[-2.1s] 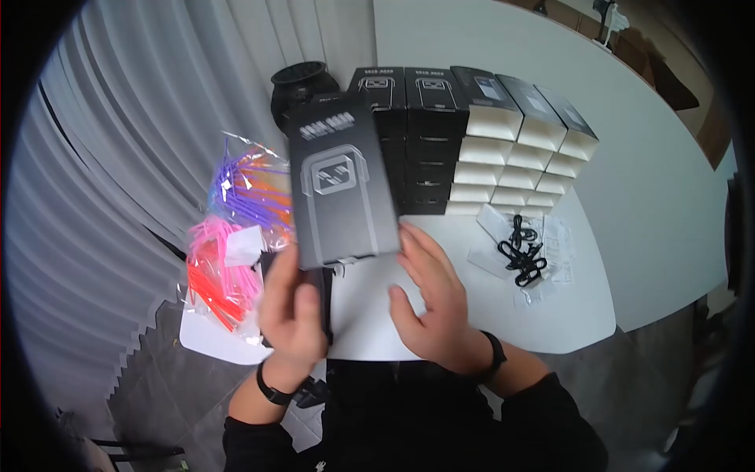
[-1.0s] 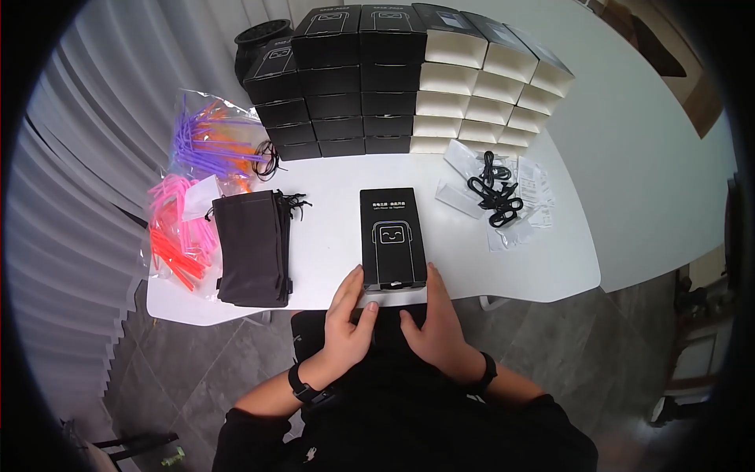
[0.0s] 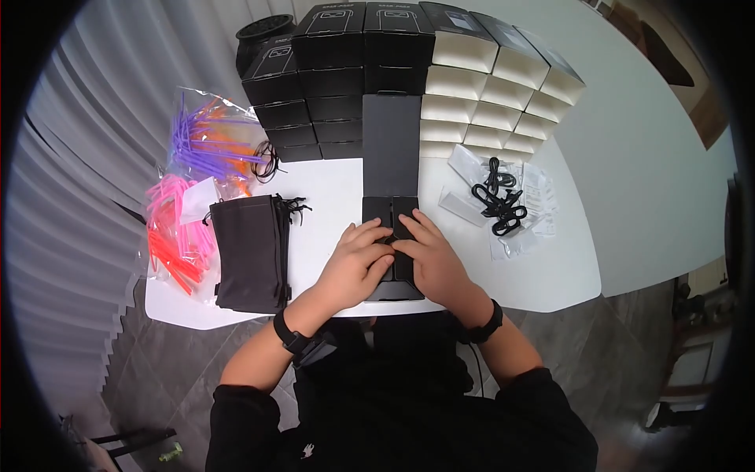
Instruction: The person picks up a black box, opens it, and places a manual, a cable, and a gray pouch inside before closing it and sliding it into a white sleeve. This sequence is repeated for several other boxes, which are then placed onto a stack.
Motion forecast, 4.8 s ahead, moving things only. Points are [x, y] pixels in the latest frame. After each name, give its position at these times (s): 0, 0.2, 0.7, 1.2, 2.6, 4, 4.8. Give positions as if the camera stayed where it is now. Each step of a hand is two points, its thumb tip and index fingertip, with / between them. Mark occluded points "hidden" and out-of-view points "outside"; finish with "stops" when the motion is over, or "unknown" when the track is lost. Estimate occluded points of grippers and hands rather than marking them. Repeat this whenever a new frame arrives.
black box with robot drawing: [390, 245] [392, 245] [391, 245] [407, 241] [411, 234] [390, 250] [390, 247]
white folded manual: hidden hidden hidden hidden [543, 171] [393, 243] [389, 248]
left hand: [389, 259]/[390, 252] [393, 259]/[387, 247] [357, 268]/[352, 256] [382, 262]/[371, 226] [491, 237]/[499, 249] [372, 266]/[366, 252] [373, 267]/[367, 251]
right hand: [416, 253]/[397, 244] [421, 247]/[406, 239] [454, 267]/[435, 251] [464, 259]/[460, 242] [543, 178]/[550, 186] [394, 235]/[380, 215] [395, 247]/[379, 217]

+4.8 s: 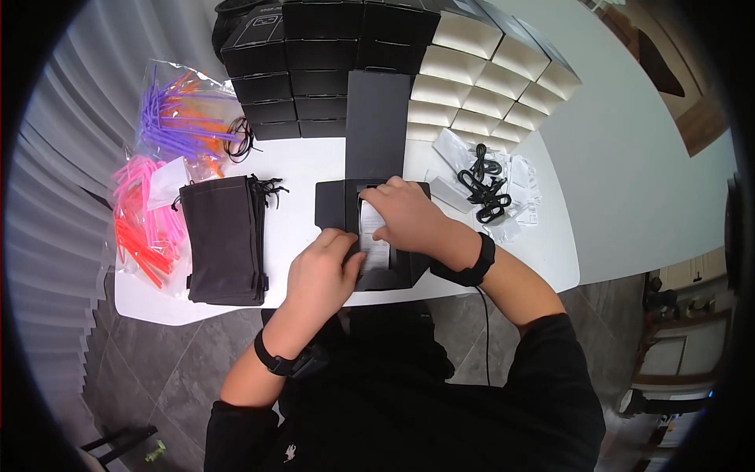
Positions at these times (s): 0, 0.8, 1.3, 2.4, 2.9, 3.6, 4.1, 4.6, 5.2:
black box with robot drawing: [376, 234] [376, 237] [383, 214] stops
small white paper card: hidden hidden [511, 150] [376, 251] [376, 251] [376, 251] hidden hidden hidden
gray drawstring pouch: [224, 241] [224, 241] [224, 241] [224, 241] [226, 242] [263, 224] [364, 249] [364, 250] [357, 245]
left hand: [360, 255]/[353, 238] [362, 259]/[355, 244] [319, 229]/[318, 217] [205, 195]/[202, 180] [202, 190]/[204, 183] [229, 202]/[246, 186] [373, 232]/[393, 228] [365, 236]/[384, 232] [352, 227]/[371, 219]
right hand: [380, 234]/[363, 201] [373, 223]/[372, 221] [523, 152]/[526, 148] [437, 223]/[433, 210] [433, 262]/[430, 250] [453, 291]/[451, 272] [414, 276]/[399, 259] [495, 179]/[494, 171] [471, 188]/[476, 182]

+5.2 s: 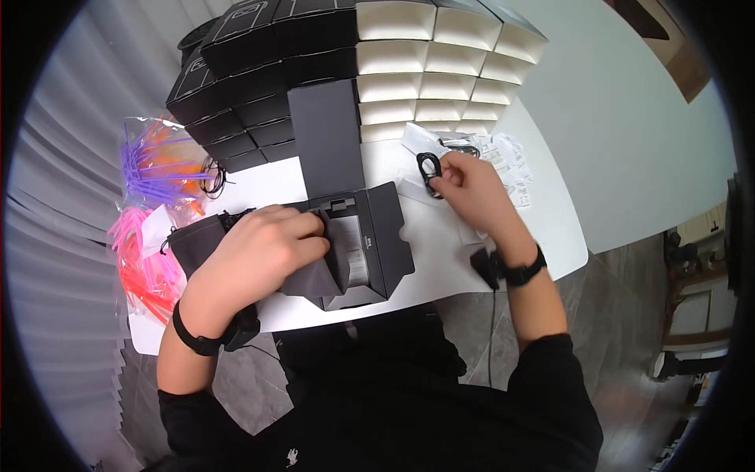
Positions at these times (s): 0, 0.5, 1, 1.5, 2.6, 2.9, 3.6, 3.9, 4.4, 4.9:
gray drawstring pouch: [316, 269] [305, 278] [291, 278] [266, 258] [305, 288] [307, 288] [300, 292] [308, 305] [310, 268] [329, 277]
coiled black cable: [431, 173] [330, 248] hidden hidden hidden hidden hidden hidden hidden hidden
left hand: [298, 257]/[315, 247] [286, 259]/[305, 246] [268, 261]/[286, 250] [218, 240]/[220, 237] [262, 285]/[264, 283] [273, 289]/[268, 283] [255, 309]/[238, 314] [255, 314]/[234, 310] [222, 303]/[306, 260] [309, 302]/[321, 288]
right hand: [437, 185]/[441, 178] [337, 274]/[339, 242] [314, 271]/[316, 253] [281, 266]/[282, 220] [324, 265]/[305, 251] [326, 284]/[313, 257] [343, 301]/[356, 224] [359, 297]/[346, 260] [359, 274]/[342, 253] [345, 272]/[356, 276]

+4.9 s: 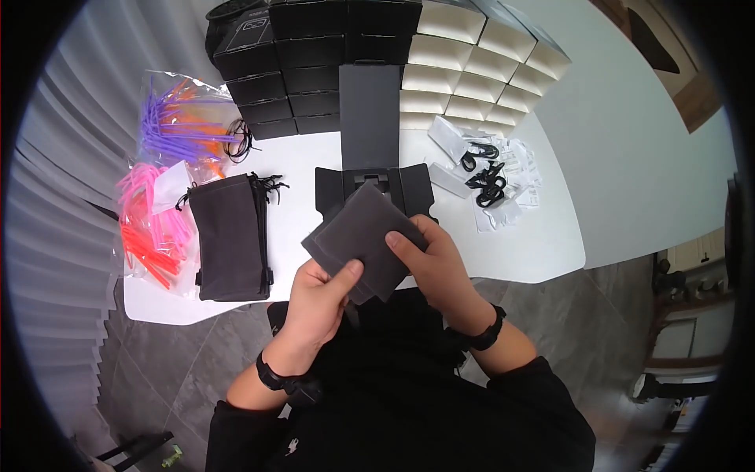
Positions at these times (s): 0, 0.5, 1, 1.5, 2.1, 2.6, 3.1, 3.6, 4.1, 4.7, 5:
black box with robot drawing: [373, 179] [373, 179] [373, 179] [373, 179] [373, 179] [373, 179] [373, 179] [373, 179] [373, 179] [379, 221] [376, 221]
gray drawstring pouch: [365, 242] [360, 246] [374, 275] [353, 252] [362, 270] [372, 273] [370, 270] [366, 231] [384, 243] [381, 208] [377, 218]
left hand: [349, 261]/[360, 249] [318, 238]/[350, 241] [335, 256]/[365, 268] [329, 241]/[358, 240] [331, 252]/[359, 258] [365, 290]/[374, 269] [353, 274]/[367, 263] [348, 235]/[362, 235] [357, 256]/[364, 249] [348, 263]/[343, 229] [379, 285]/[372, 252]
right hand: [387, 235]/[394, 242] [394, 230]/[393, 200] [364, 258]/[376, 240] [385, 298]/[386, 279] [360, 270]/[364, 247] [366, 240]/[368, 207] [388, 252]/[382, 241] [403, 231]/[390, 222] [409, 224]/[396, 205] [394, 190]/[372, 168] [383, 207]/[367, 190]

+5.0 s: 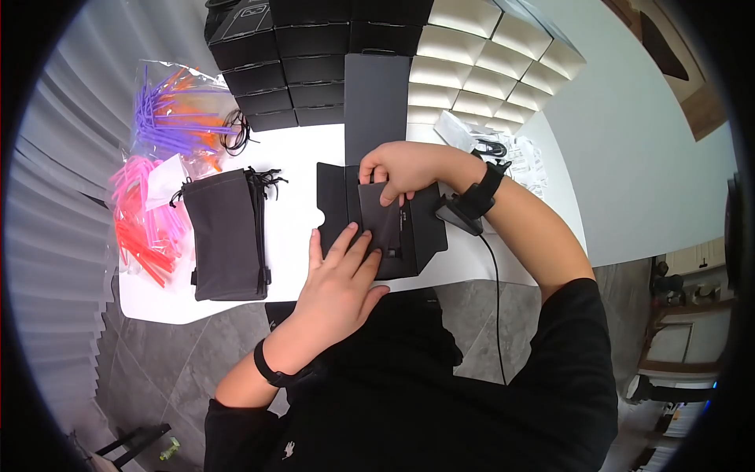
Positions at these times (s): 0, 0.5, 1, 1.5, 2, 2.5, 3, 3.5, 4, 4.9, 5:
black box with robot drawing: [380, 222] [377, 221] [385, 221] [385, 221] [380, 217] [381, 218] [380, 210] [378, 212] [377, 206] stops
gray drawstring pouch: [381, 218] [384, 233] [385, 226] [385, 226] hidden hidden hidden hidden hidden hidden hidden
left hand: [382, 289]/[376, 255] [402, 281]/[378, 247] [388, 275]/[374, 218] [297, 235]/[321, 202] [395, 293]/[392, 238] [382, 286]/[388, 240] [363, 266]/[350, 234] [360, 265]/[356, 246] [361, 260]/[344, 223] [340, 261]/[329, 215] [342, 262]/[331, 217]
right hand: [387, 206]/[371, 187] [380, 217]/[373, 201] [393, 196]/[389, 178] [461, 218]/[446, 197] [412, 236]/[418, 198] [400, 131]/[396, 113] [419, 256]/[407, 233] [397, 261]/[400, 239] [392, 249]/[403, 216] [582, 47]/[570, 59] [577, 47]/[567, 58]

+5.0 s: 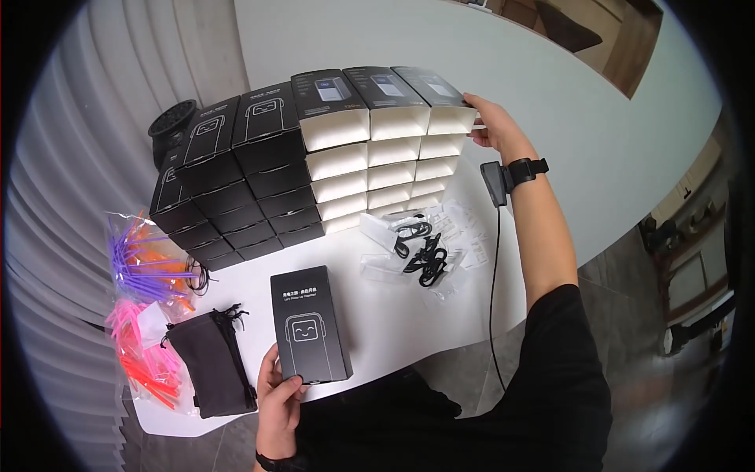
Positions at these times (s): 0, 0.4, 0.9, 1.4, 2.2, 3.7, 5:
black box with robot drawing: [310, 326] [315, 326] [306, 350] [306, 379] [308, 386] [509, 186] [456, 189]
printed box sleeve with white interior: [436, 98] [462, 73] [413, 248] [350, 286] [300, 336] [505, 159] [457, 175]
left hand: [296, 379]/[282, 343] [298, 378]/[285, 342] [286, 405]/[268, 355] [279, 420]/[271, 378] [309, 401]/[268, 354] [419, 264]/[433, 266] [352, 344]/[365, 341]
right hand: [466, 94]/[461, 109] [502, 74]/[491, 86] [408, 288]/[399, 274] [361, 327]/[357, 310] [324, 367]/[320, 347] [530, 172]/[517, 170] [463, 176]/[458, 174]

